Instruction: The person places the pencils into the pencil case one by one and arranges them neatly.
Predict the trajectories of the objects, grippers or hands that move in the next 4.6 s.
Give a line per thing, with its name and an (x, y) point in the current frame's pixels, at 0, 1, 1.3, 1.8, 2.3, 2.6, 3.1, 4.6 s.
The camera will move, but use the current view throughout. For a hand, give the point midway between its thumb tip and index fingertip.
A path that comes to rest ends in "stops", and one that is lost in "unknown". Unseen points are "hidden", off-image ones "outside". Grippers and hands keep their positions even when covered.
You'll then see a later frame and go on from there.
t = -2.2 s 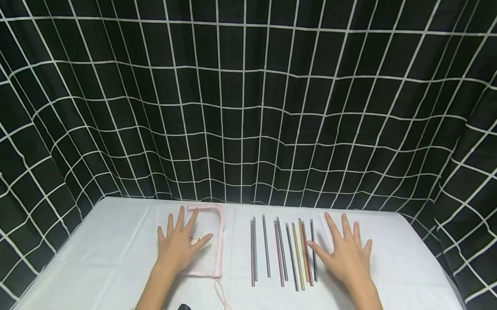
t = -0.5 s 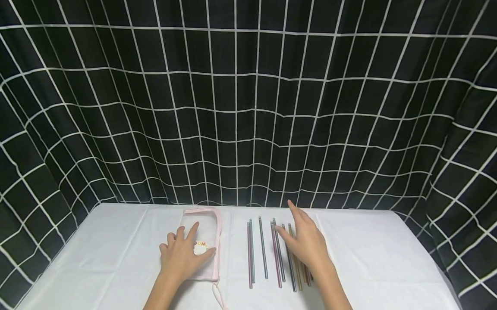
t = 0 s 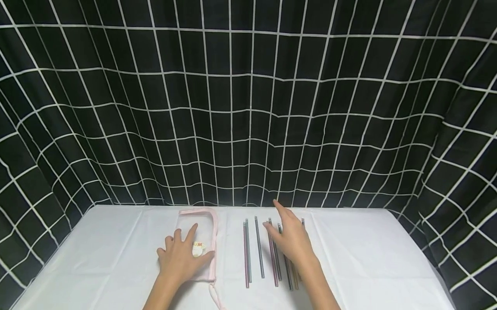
left hand: (219, 231) (223, 242) (224, 244) (224, 245) (222, 241) (220, 240) (223, 245) (217, 239)
right hand: (279, 206) (262, 211) (259, 214) (255, 220) (255, 223) (256, 224) (254, 226) (249, 235)

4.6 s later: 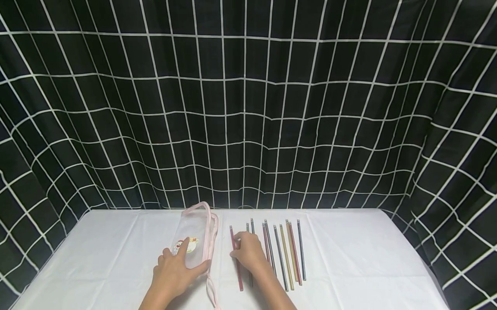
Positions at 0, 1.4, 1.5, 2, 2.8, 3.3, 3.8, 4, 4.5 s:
pink pencil: (236, 258) (232, 248) (231, 246) (227, 237) (225, 237) (221, 238) (217, 239) (215, 240) (207, 242)
right hand: (245, 236) (244, 226) (244, 225) (241, 218) (242, 217) (238, 219) (234, 222) (232, 223) (227, 224)

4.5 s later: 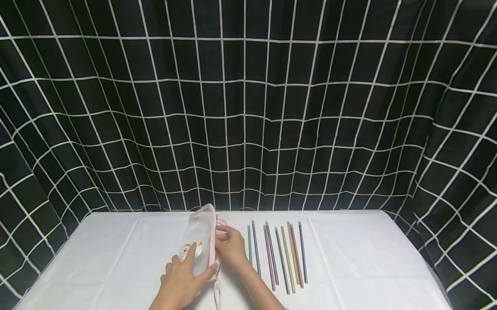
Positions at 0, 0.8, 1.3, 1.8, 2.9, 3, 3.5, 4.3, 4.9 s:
pink pencil: (208, 244) (198, 243) (188, 243) stops
right hand: (228, 226) (228, 228) (232, 227) (239, 223) (257, 221) (257, 222) (255, 226) (252, 231) (250, 236)

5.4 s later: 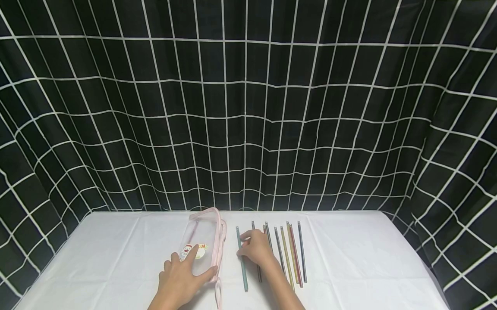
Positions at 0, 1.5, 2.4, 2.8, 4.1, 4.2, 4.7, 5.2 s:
teal pencil: (241, 259) (236, 248) (227, 244) (223, 243) (202, 243) (199, 243) (192, 242) (192, 242)
right hand: (251, 236) (249, 225) (244, 220) (239, 223) (230, 227) (230, 227) (234, 226) (239, 226)

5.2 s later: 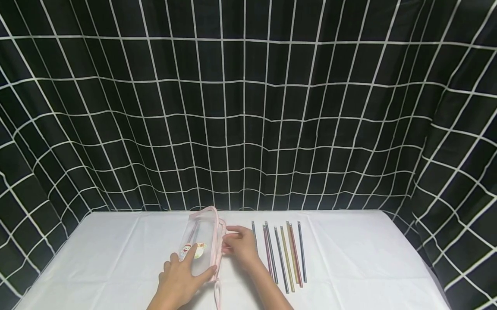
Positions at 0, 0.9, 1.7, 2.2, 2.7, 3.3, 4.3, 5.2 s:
right hand: (239, 226) (254, 221) (263, 219) (263, 222) (261, 226) stops

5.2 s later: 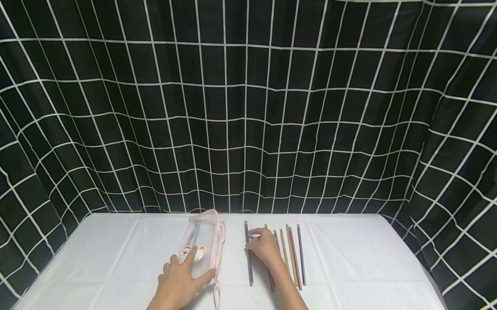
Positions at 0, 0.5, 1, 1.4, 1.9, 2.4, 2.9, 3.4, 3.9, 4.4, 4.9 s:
dark blue-grey pencil: (248, 253) (246, 251) (241, 246) (238, 244) (234, 243) (229, 243) (226, 243) (223, 244) (219, 245) (216, 246) (212, 247)
right hand: (259, 230) (257, 228) (254, 225) (252, 224) (249, 222) (245, 222) (243, 223) (240, 224) (236, 225) (234, 226) (230, 226)

